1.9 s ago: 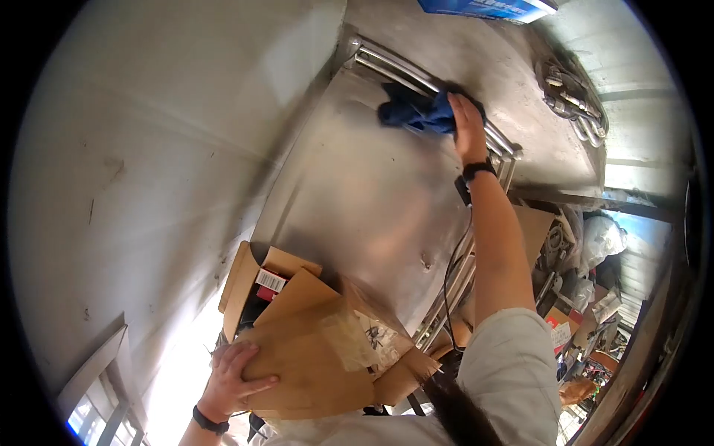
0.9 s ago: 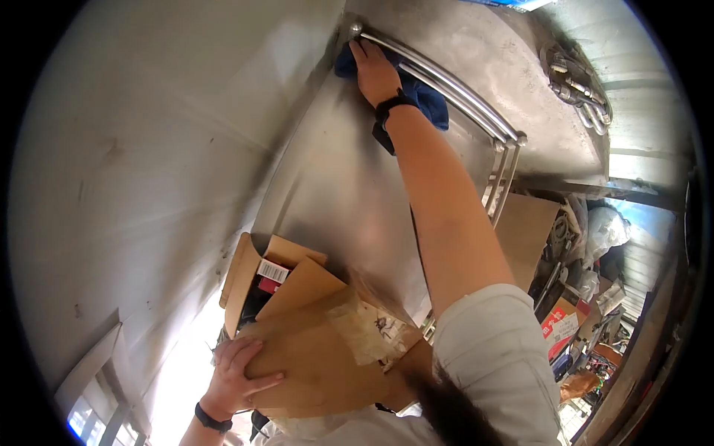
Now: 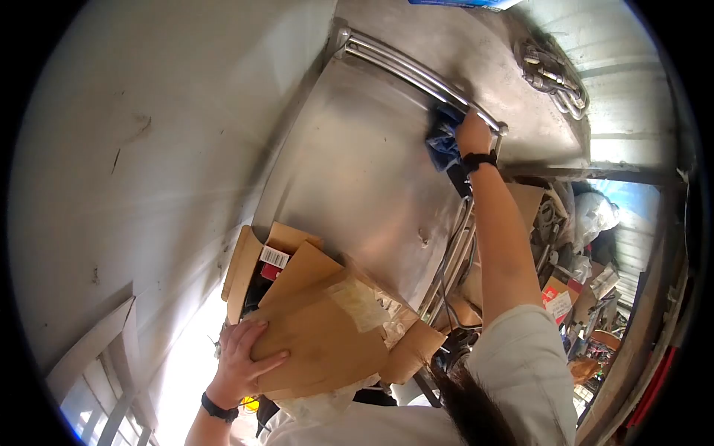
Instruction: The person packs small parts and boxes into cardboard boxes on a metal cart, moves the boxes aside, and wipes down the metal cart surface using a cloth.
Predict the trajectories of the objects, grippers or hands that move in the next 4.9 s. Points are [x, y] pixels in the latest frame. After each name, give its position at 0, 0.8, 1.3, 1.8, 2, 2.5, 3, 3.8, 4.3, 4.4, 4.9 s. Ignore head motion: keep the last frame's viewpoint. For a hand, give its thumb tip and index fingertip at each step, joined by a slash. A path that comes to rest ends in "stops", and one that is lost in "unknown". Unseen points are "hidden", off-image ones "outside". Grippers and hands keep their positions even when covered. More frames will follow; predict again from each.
dark blue cloth: [446, 136] [451, 136] [387, 104] [456, 153] [447, 157] [348, 182] [393, 142] [324, 168] [429, 152] [446, 170] [340, 133]
right hand: [462, 121]/[468, 116] [434, 116]/[440, 105] [340, 101]/[334, 83] [457, 138]/[471, 135] [435, 136]/[452, 132] [305, 225]/[287, 207] [382, 117]/[392, 98] [291, 202]/[275, 177] [425, 134]/[441, 121] [454, 154]/[472, 154] [307, 138]/[303, 112]

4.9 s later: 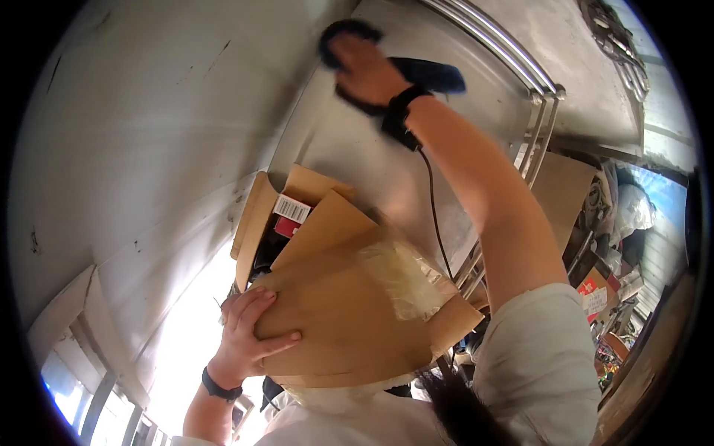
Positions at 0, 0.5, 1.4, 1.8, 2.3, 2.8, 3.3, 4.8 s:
dark blue cloth: [379, 69] [441, 112] [399, 149] [480, 152] [465, 220] [451, 99] [391, 144] [451, 246]
small cardboard box with bubble wrap: [340, 318] [372, 332] [376, 341] [369, 348] [353, 361] [337, 344] [354, 337] [337, 378]
right hand: [339, 72]/[334, 43] [417, 107]/[423, 79] [346, 183]/[330, 154] [461, 145]/[473, 122] [468, 200]/[473, 174] [429, 88]/[449, 57] [379, 143]/[353, 122] [457, 265]/[440, 221]

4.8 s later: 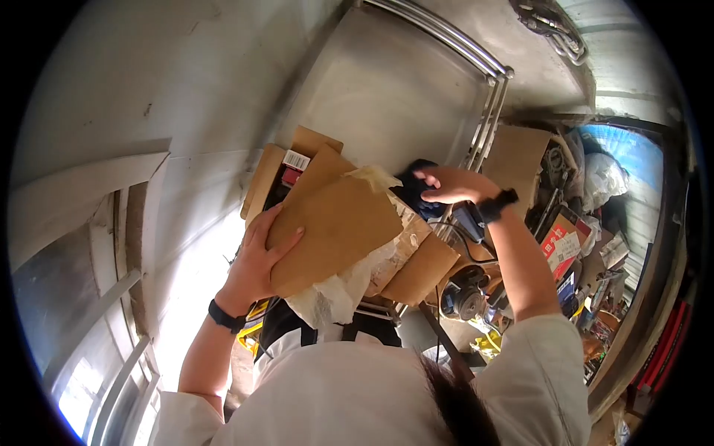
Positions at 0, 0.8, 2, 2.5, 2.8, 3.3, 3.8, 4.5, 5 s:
small cardboard box with bubble wrap: [332, 232] [380, 154] [390, 27] stops
cardboard box with shipping labels and open flaps: [399, 243] [399, 243] [399, 243] [375, 247] [383, 253] [397, 255] [465, 99] [468, 88] [475, 82]
left hand: [296, 277]/[303, 232] [332, 180]/[329, 89] [301, 241]/[286, 202] [310, 232]/[303, 220] [312, 241]/[301, 234] [322, 253]/[318, 231] [420, 78]/[413, 68] [426, 44]/[425, 42] [430, 60]/[418, 45]
right hand: [426, 202]/[410, 172] [428, 198]/[452, 132] [422, 161]/[426, 136] [371, 312]/[377, 271] [418, 292]/[448, 270] [466, 260]/[481, 252] [525, 111]/[533, 109] [512, 115]/[527, 109] [537, 108]/[552, 102]

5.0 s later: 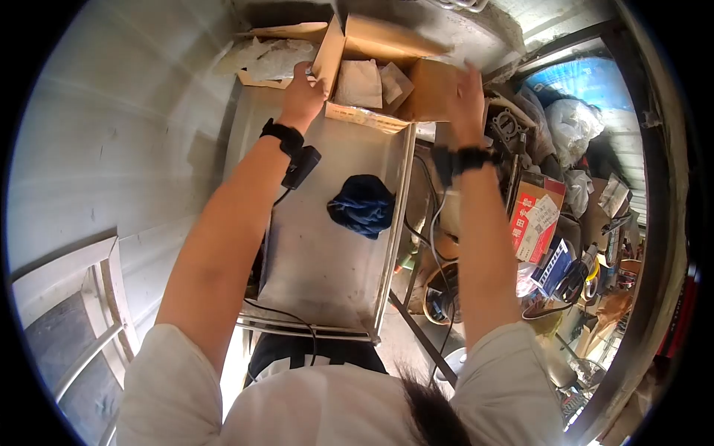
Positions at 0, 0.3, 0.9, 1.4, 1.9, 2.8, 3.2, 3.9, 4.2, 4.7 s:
dark blue cloth: [361, 205] [361, 205] [348, 231] [448, 233] [423, 196] [412, 84] [415, 101] [403, 170] [406, 168] [422, 86]
cardboard box with shipping labels and open flaps: [377, 80] [378, 83] [378, 83] [378, 83] [364, 92] [313, 185] [316, 187] [272, 143] stops
left hand: [318, 80]/[306, 70] [335, 187]/[326, 155] [329, 256]/[318, 222] [357, 212]/[360, 186] [356, 128]/[356, 120] [303, 230]/[306, 215] [312, 234]/[316, 219] [270, 195]/[271, 192] [272, 193]/[274, 184] [268, 193]/[271, 176]
right hand: [444, 78]/[463, 64] [405, 197]/[415, 184] [363, 235]/[379, 240] [518, 256]/[503, 247] [450, 198]/[439, 185] [404, 62]/[419, 63] [412, 92]/[419, 93] [398, 165]/[409, 165] [403, 154]/[412, 153] [411, 71]/[424, 73]

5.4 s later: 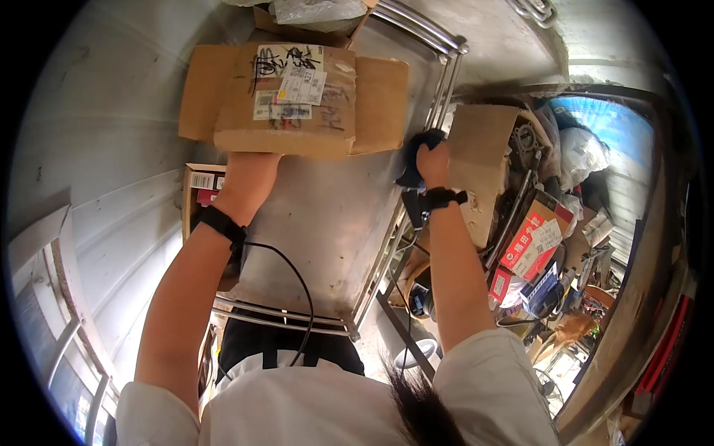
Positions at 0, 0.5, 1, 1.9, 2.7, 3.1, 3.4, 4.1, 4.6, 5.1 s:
dark blue cloth: [419, 156] [382, 253] [420, 158] [419, 155] [403, 214] [408, 186] [375, 267] [461, 119] [436, 80] [405, 142]
cardboard box with shipping labels and open flaps: [288, 97] [289, 101] [292, 95] [292, 100] [296, 102] [296, 119] [298, 101] [300, 91] [297, 93] [305, 94]
left hand: [269, 156]/[283, 140] [278, 153]/[281, 142] [273, 150]/[284, 138] [276, 146]/[281, 135] [276, 141]/[290, 130] [274, 139]/[288, 131] [274, 146]/[280, 137] [270, 148]/[281, 133] [257, 151]/[264, 125] [268, 144]/[278, 123]
right hand: [422, 143]/[427, 149] [387, 241]/[393, 242] [423, 134]/[430, 132] [432, 134]/[416, 134] [414, 185]/[422, 172] [422, 166]/[416, 170] [385, 259]/[383, 257] [489, 123]/[472, 109] [430, 84]/[426, 97] [424, 133]/[410, 129]

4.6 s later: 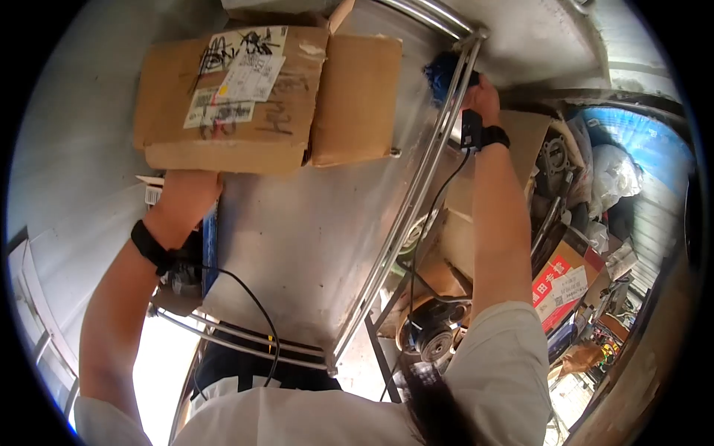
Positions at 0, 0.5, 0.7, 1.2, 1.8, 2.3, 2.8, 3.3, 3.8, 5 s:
dark blue cloth: [448, 78] [403, 155] [389, 192] [366, 278] [463, 290] [353, 337] [343, 225] [428, 79] [336, 217] [338, 263]
cardboard box with shipping labels and open flaps: [240, 98] [244, 96] [244, 96] [241, 96] [243, 97] [245, 97] [248, 96] [249, 100] [246, 97] [409, 41]
left hand: [211, 169]/[218, 138] [220, 161]/[231, 136] [229, 164]/[232, 136] [230, 161]/[236, 126] [232, 159]/[235, 139] [233, 160]/[243, 140] [231, 163]/[243, 139] [226, 162]/[237, 138] [237, 163]/[244, 135] [382, 86]/[390, 68]
right hand: [441, 82]/[436, 99] [428, 145]/[410, 138] [422, 181]/[409, 180] [383, 266]/[364, 263] [513, 307]/[498, 305] [388, 325]/[400, 281] [333, 192]/[380, 176] [410, 71]/[428, 49] [330, 208]/[342, 174] [336, 249]/[373, 231]

